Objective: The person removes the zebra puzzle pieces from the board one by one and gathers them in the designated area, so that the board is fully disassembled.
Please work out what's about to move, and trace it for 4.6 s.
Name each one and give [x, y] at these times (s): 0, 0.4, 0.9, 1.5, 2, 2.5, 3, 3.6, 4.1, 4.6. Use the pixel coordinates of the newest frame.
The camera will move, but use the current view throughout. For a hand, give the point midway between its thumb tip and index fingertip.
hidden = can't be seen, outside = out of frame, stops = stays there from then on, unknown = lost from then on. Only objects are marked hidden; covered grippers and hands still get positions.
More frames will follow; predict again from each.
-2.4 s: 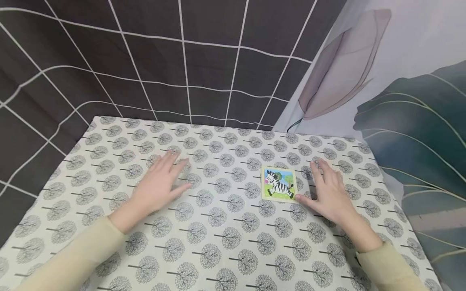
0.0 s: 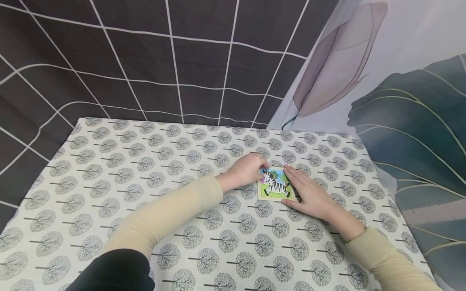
blue puzzle piece with zebra ear: [266, 173] [265, 173] [265, 172] [265, 172] [265, 171] [265, 171] [238, 172] [197, 167] [191, 167] [191, 168]
left hand: [270, 173] [270, 172] [272, 173] [272, 173] [272, 173] [270, 167] [243, 166] [201, 160] [194, 162] [199, 159]

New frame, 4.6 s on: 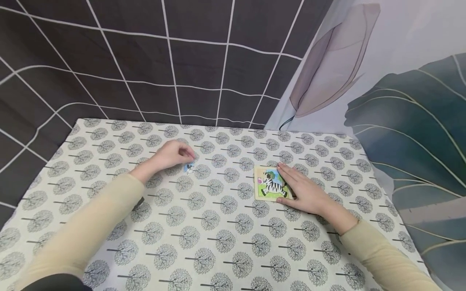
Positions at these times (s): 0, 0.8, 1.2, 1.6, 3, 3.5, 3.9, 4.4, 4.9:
left hand: [197, 159] [252, 165] [266, 168] [269, 170] [272, 172] [274, 170] [275, 171] [276, 176] [270, 175]

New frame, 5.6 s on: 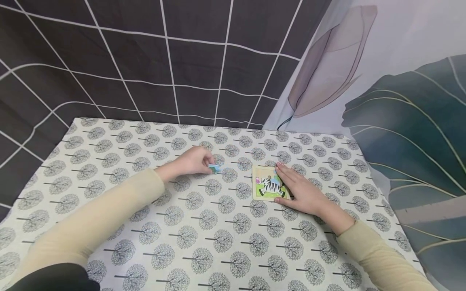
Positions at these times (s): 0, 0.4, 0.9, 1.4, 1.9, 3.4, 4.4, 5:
left hand: [215, 171] [213, 171] [214, 168] [234, 164] [264, 165] [285, 173] stops

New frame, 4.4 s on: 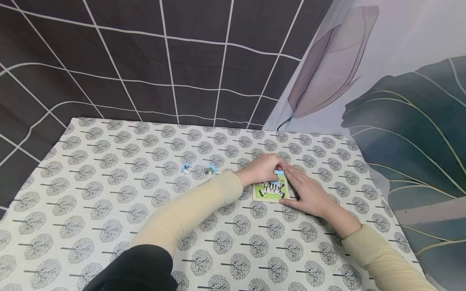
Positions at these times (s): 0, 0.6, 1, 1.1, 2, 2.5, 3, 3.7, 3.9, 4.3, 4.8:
blue and light green puzzle piece: [280, 175] [281, 175] [274, 174] [267, 173] [237, 169] [236, 169] [236, 169] [237, 172] hidden hidden hidden
left hand: [286, 175] [286, 172] [279, 170] [272, 169] [240, 166] [239, 165] [240, 165] [250, 167] [255, 168] [262, 175] [263, 181]

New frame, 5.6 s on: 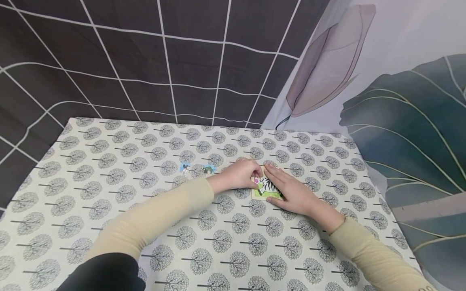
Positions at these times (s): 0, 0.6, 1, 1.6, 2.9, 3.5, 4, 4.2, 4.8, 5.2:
left hand: [264, 183] [264, 182] [266, 179] [266, 180] [267, 181] [267, 181] [266, 180] [266, 179] [263, 177] [252, 172]

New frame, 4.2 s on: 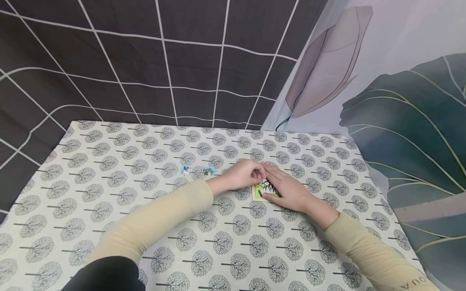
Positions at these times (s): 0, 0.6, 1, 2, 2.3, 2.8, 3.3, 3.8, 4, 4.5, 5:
puzzle piece with pink zebra muzzle: hidden [260, 180] [251, 176] [187, 188] [180, 189] stops
left hand: [266, 180] [264, 178] [253, 173] [187, 185] [179, 188] [182, 188] [187, 181] [223, 173] [238, 170] [268, 177] [274, 182]
right hand: [265, 181] [265, 181] [265, 181] [269, 181] [272, 182] [276, 185] stops

